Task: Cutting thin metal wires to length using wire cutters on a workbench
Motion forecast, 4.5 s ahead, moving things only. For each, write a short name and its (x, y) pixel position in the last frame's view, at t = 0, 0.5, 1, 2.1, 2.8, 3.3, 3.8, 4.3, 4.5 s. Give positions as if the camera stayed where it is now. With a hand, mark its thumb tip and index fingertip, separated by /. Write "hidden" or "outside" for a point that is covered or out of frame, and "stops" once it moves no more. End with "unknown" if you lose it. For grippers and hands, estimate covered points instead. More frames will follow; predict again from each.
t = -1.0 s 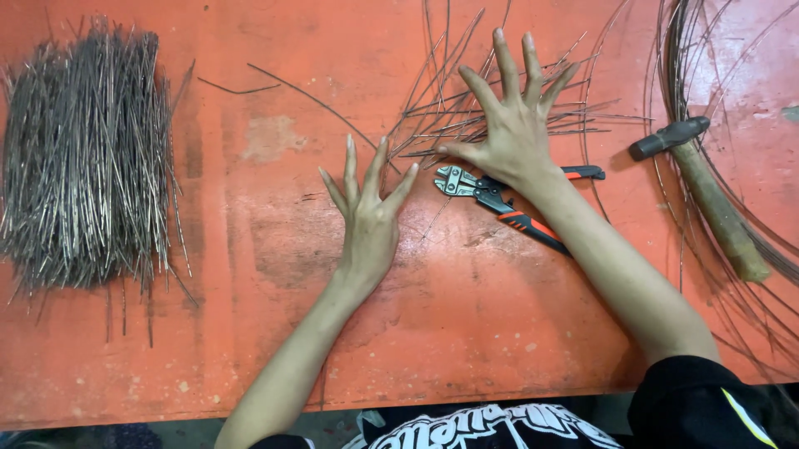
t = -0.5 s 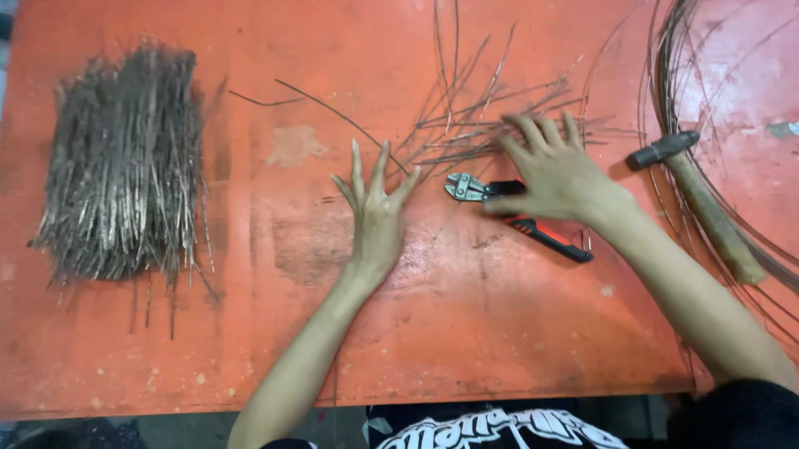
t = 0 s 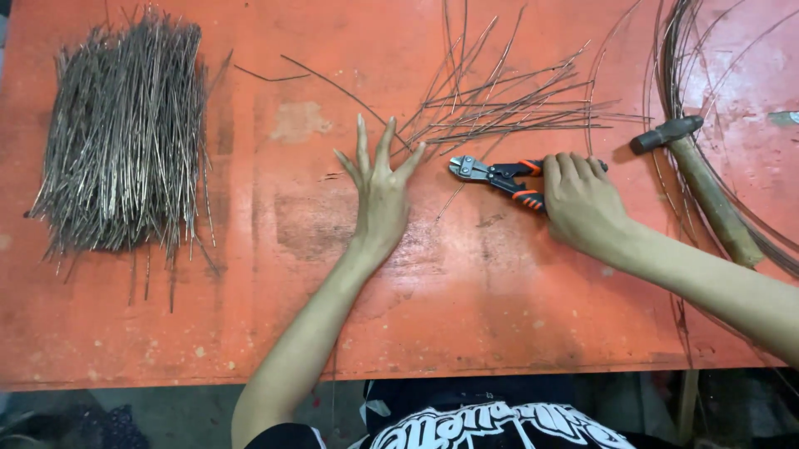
orange and black wire cutters: (519, 182) (505, 157) (504, 180) (500, 182) (520, 147) (513, 146) stops
left hand: (396, 180)/(424, 148) (382, 194)/(423, 145) (397, 152)/(421, 126) (405, 163)/(424, 150) (477, 156)/(487, 154) (430, 156)/(447, 140) (444, 149)/(448, 145) (447, 155)/(448, 149) (444, 148)/(442, 146)
right hand: (551, 220)/(551, 163) (551, 208)/(505, 184) (518, 214)/(519, 207) (510, 218)/(517, 223) (498, 178)/(506, 113) (528, 100)/(530, 109) (460, 116)/(482, 110) (447, 144)/(486, 125) (461, 125)/(500, 109)

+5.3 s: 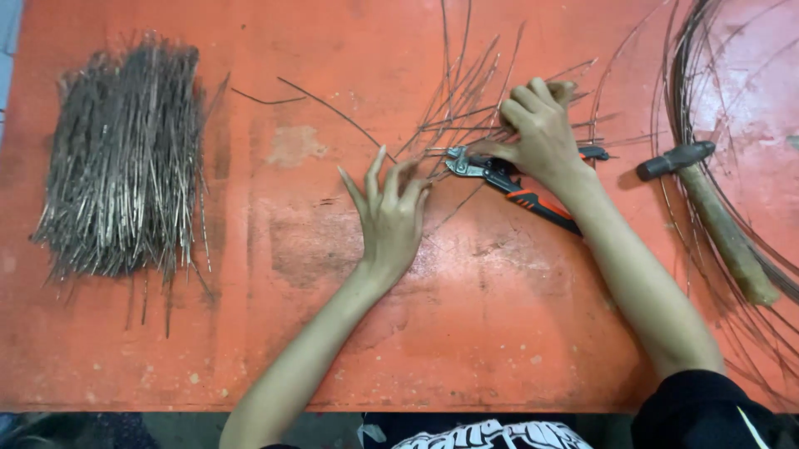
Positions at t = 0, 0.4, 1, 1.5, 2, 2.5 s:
left hand: (427, 192)/(427, 182) (403, 200)/(426, 170) (413, 192)/(430, 174) (421, 194)/(426, 188) (423, 193)/(428, 190) (428, 190)/(426, 191)
right hand: (466, 153)/(512, 126) (441, 155)/(465, 82) (436, 168)/(458, 130) (436, 179)/(453, 89) (435, 182)/(449, 98) (434, 181)/(446, 114)

